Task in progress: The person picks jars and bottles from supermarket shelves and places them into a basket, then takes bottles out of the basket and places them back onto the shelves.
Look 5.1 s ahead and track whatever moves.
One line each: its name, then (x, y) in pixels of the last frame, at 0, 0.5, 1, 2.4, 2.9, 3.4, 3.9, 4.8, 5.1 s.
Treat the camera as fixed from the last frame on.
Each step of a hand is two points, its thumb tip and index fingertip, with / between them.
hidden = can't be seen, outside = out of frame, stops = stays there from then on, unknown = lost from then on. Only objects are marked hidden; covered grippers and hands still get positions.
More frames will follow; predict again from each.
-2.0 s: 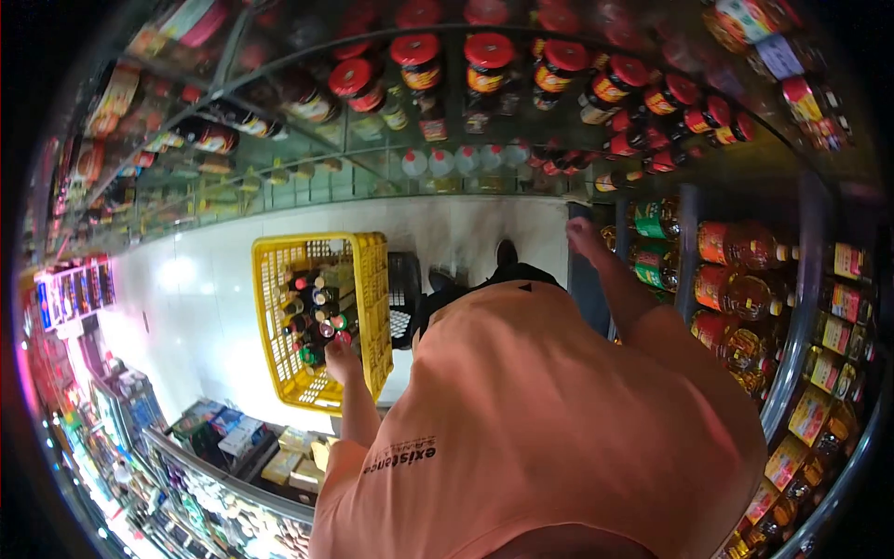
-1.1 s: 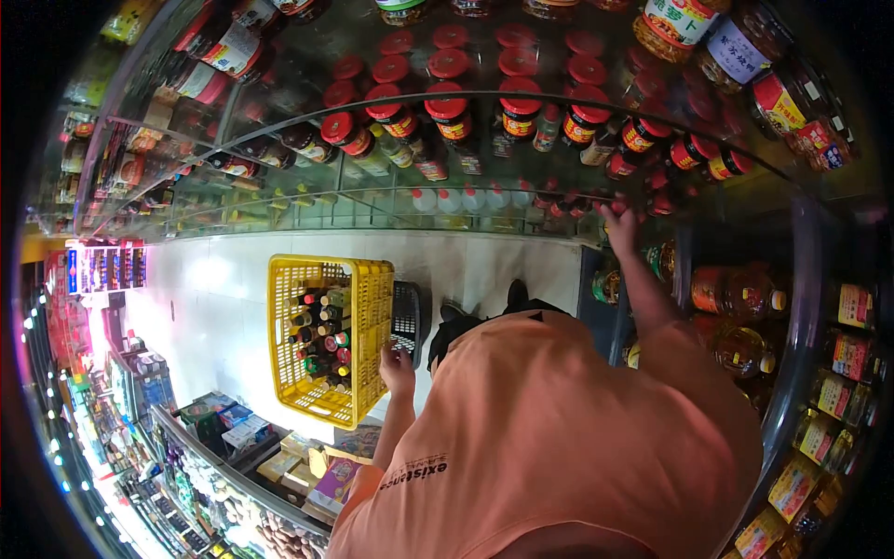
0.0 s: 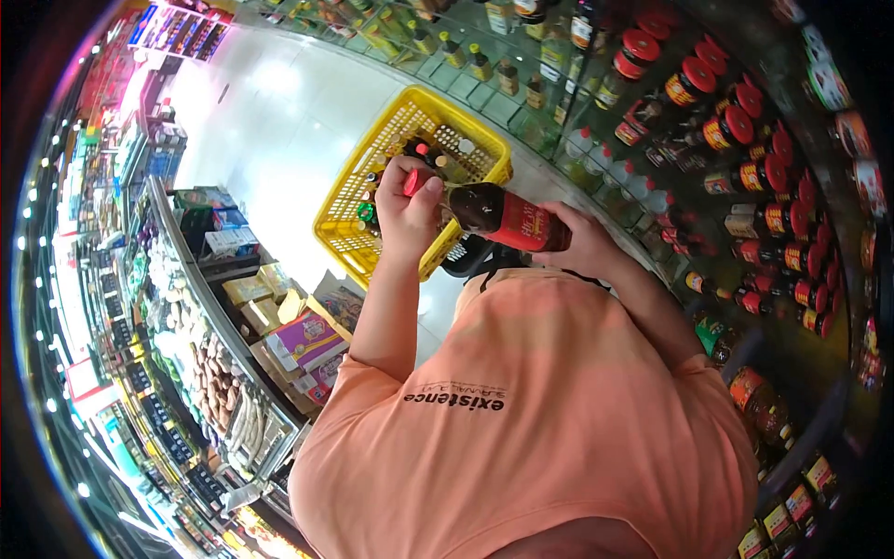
red-capped bottle with red label: (500, 215) (404, 199) (422, 212) hidden hidden hidden hidden hidden hidden
amber bottle with tan cap: hidden hidden hidden (752, 235) (761, 240) (649, 251) (545, 163) (400, 174) (429, 191)
left hand: (437, 179)/(425, 179) (382, 192)/(368, 196) (424, 213)/(410, 215) (464, 284)/(453, 277) (477, 281)/(469, 272) (604, 269)/(605, 216) (551, 204)/(543, 178) (392, 170)/(378, 180) (430, 191)/(413, 193)
right hand: (538, 265)/(537, 209) (518, 218)/(523, 195) (598, 306)/(602, 303) (752, 227)/(757, 230) (765, 236)/(776, 237) (678, 250)/(687, 235) (544, 237)/(560, 170) (517, 211)/(520, 184) (582, 274)/(589, 261)

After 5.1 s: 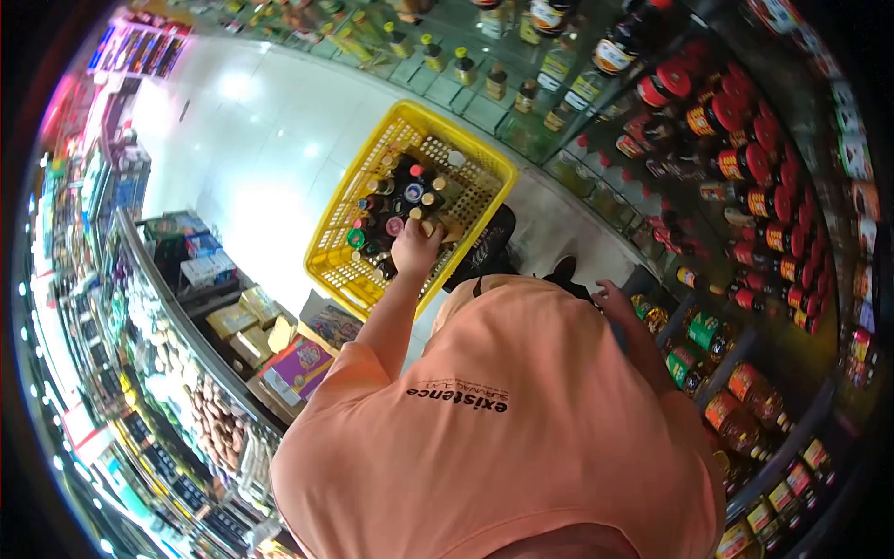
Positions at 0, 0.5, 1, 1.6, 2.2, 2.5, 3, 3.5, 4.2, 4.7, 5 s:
chili sauce jar with red lid: (796, 273) (796, 273) (796, 273) (788, 290) (706, 306) (635, 275) (434, 209) (462, 215) (447, 216) stops
left hand: (441, 228)/(421, 231) (451, 235)/(435, 235) (444, 234)/(425, 232) (589, 256)/(584, 241) (751, 333)/(752, 278) (675, 303)/(665, 241) (460, 217)/(431, 211) (475, 221)/(462, 200) (479, 210)/(462, 209) (475, 211)/(468, 206) (498, 229)/(491, 222)
right hand: (594, 295)/(599, 281) (667, 309)/(673, 304) (805, 301)/(817, 301) (793, 299)/(812, 300) (737, 333)/(757, 303) (693, 321)/(716, 270) (626, 299)/(629, 286) (628, 341)/(628, 335) (672, 345)/(674, 341) unknown

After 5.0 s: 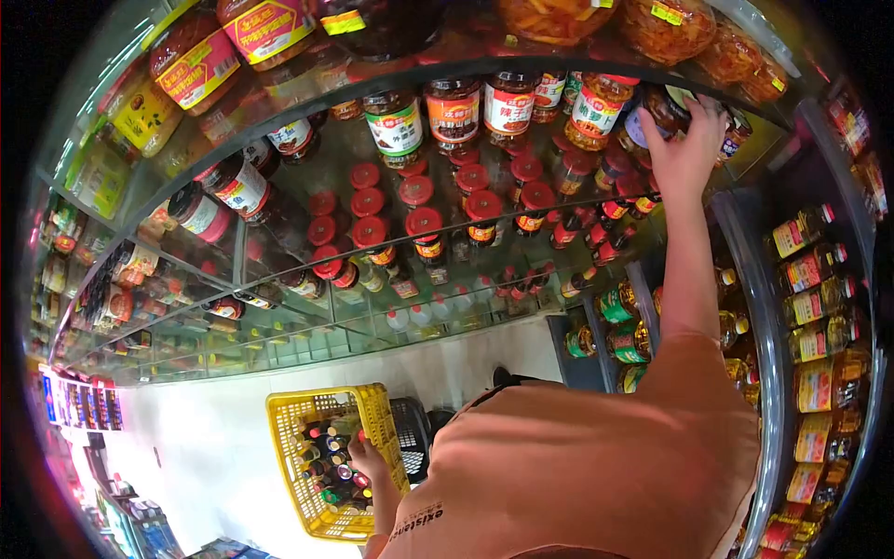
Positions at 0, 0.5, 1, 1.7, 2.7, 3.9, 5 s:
black-lidded jar with lavender label: (657, 116) (612, 236) (462, 377) (319, 433) (358, 412) hidden hidden
left hand: (366, 440)/(360, 438) (425, 360)/(403, 344) (431, 386)/(414, 353) (321, 430)/(304, 428) (362, 415)/(361, 410) outside outside
right hand: (645, 111)/(682, 95) (607, 281)/(677, 177) (447, 392)/(395, 330) (422, 234)/(412, 215) (436, 234)/(419, 211) unknown

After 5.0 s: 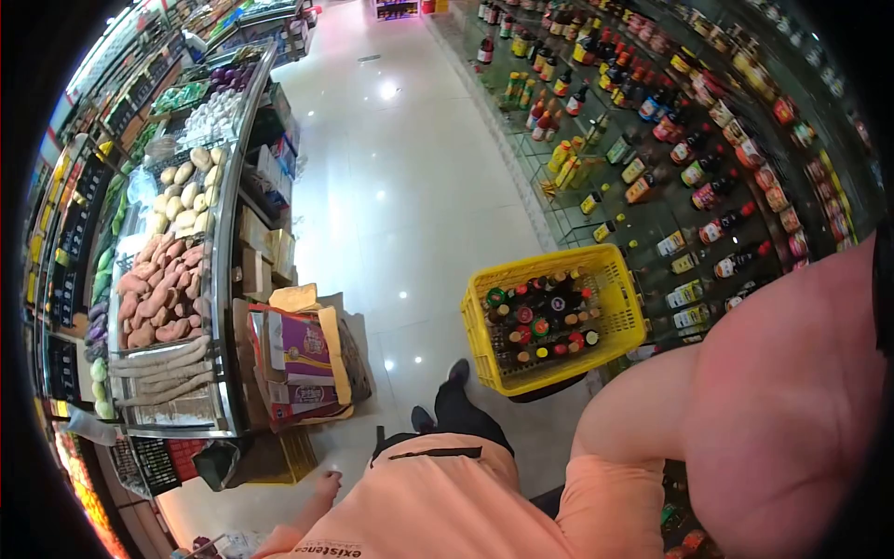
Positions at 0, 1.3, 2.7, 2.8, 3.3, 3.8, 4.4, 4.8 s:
dark sauce bottle with beige and green label: hidden hidden (562, 281) (564, 280) (619, 192) (594, 98) (568, 74) (560, 87)
left hand: (340, 474)/(339, 476) (307, 289)/(304, 296) (430, 142)/(428, 143) (439, 141)/(436, 143) (515, 131)/(514, 135) (565, 91)/(579, 103) (552, 76)/(565, 74) (557, 89)/(571, 87)

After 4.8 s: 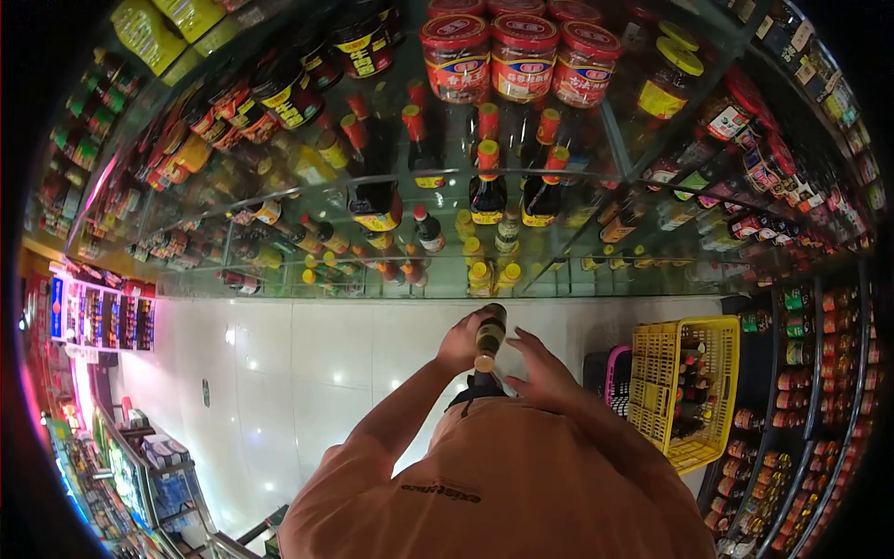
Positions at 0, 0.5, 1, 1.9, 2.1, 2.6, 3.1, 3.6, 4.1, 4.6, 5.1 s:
dark sauce bottle with beige and green label: (489, 337) (479, 274) (475, 254) hidden hidden hidden hidden hidden hidden hidden hidden
dark soy sauce bottle with yellow label: hidden hidden hidden hidden hidden (692, 378) (687, 376) (743, 384) (699, 401) (508, 432) (399, 439)
left hand: (493, 344)/(491, 313) (477, 280)/(475, 259) (477, 260)/(473, 236) (466, 271)/(462, 257) (455, 365)/(449, 359) (496, 419)/(492, 415) (506, 474)/(501, 472) (546, 423)/(542, 418) (645, 401)/(648, 392) (484, 477)/(472, 442) (422, 442)/(376, 419)
right hand: (511, 379)/(514, 342) (593, 443)/(602, 434) (590, 456)/(592, 451) (606, 436)/(609, 434) (631, 426)/(632, 424) (685, 380)/(693, 371) (684, 378)/(688, 372) (751, 402)/(757, 391) (745, 409)/(749, 386) (522, 423)/(520, 392) (397, 454)/(382, 432)

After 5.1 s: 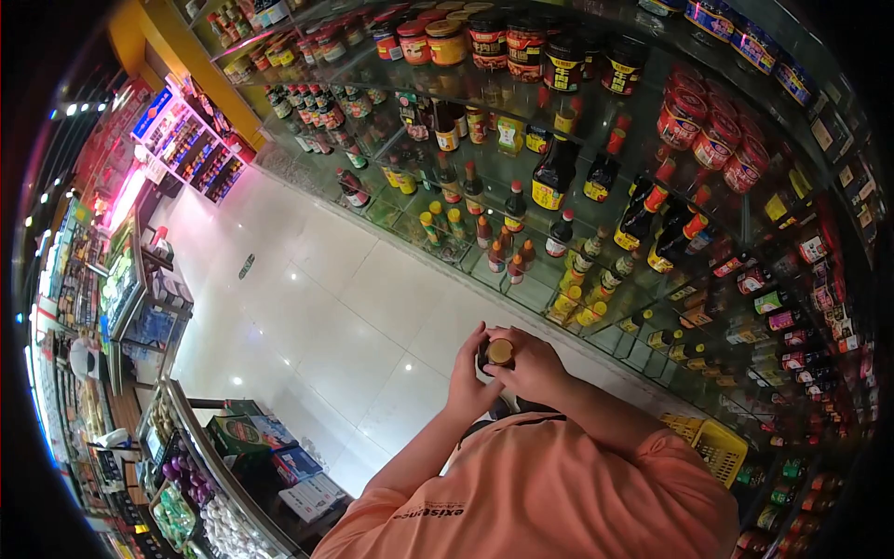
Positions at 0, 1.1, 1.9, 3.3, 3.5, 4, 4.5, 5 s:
dark soy sauce bottle with yellow label: (497, 358) (448, 190) (462, 177) (529, 172) (540, 172) (549, 163) (541, 174) hidden
dark soy sauce bottle with yellow label: (555, 168) (555, 168) (575, 172) (602, 181) (602, 182) (595, 191) (595, 191) hidden
left hand: (508, 375)/(485, 332) (459, 162)/(451, 152) (466, 150)/(463, 138) (547, 156)/(545, 148) (555, 155)/(553, 147) (570, 156)/(568, 136) (509, 285)/(508, 282) (537, 355)/(534, 354)
right hand: (491, 368)/(495, 341) (578, 210)/(589, 187) (563, 152)/(580, 146) (596, 164)/(621, 159) (596, 167)/(621, 161) (597, 191)/(618, 179) (540, 416)/(543, 420) (553, 505)/(551, 504)

